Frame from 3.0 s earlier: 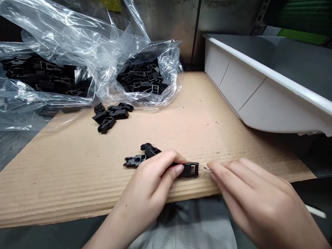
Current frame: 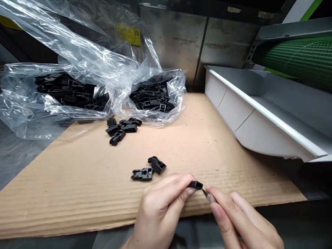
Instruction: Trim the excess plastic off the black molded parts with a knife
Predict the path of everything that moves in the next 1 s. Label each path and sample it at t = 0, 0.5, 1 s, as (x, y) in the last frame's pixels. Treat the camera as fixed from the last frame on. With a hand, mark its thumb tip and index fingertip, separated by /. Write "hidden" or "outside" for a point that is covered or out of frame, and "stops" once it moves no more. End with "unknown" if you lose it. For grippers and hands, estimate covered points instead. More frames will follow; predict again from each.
left hand: (191, 185)/(204, 190) (196, 188)/(199, 211) (193, 189)/(199, 204)

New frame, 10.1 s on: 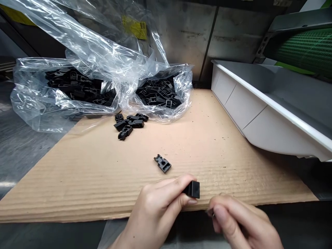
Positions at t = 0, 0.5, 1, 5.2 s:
trimming knife: (210, 189) (220, 181) (208, 192) (212, 176)
black molded plastic part: (192, 189) (192, 200) (187, 187) hidden
black molded plastic part: (162, 163) (162, 163) (162, 163) (185, 201)
left hand: (189, 192)/(199, 190) (196, 208)/(205, 196) (192, 195)/(199, 185) (182, 204)/(195, 193)

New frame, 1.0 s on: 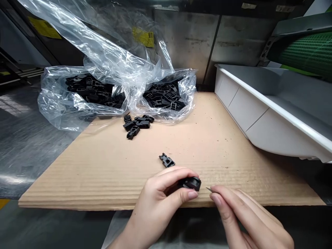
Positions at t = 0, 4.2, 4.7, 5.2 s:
trimming knife: (210, 189) (214, 175) (198, 191) (211, 205)
black molded plastic part: (167, 161) (188, 196) (189, 194) (189, 189)
left hand: (195, 191)/(201, 182) (186, 199)/(197, 188) (185, 197)/(197, 187) (182, 193)/(195, 182)
right hand: (217, 199)/(212, 195) (217, 194)/(212, 186) (203, 195)/(196, 200) (213, 206)/(208, 213)

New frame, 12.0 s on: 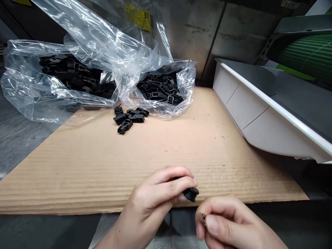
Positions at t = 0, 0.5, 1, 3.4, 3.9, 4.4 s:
trimming knife: (204, 219) (204, 207) (204, 198) hidden hidden hidden
black sprue with attached molded parts: hidden hidden hidden (267, 96) (260, 103) (245, 119)
left hand: (175, 191)/(202, 189) (177, 191)/(201, 190) (183, 191)/(201, 189) (85, 61)/(85, 62) unknown

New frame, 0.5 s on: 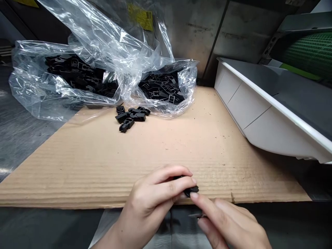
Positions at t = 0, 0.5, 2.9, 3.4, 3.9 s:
trimming knife: (203, 205) (204, 196) hidden hidden hidden
black sprue with attached molded parts: hidden hidden (269, 95) (261, 102) (245, 117)
left hand: (177, 189)/(201, 188) (182, 188)/(201, 187) (87, 61)/(88, 61) unknown

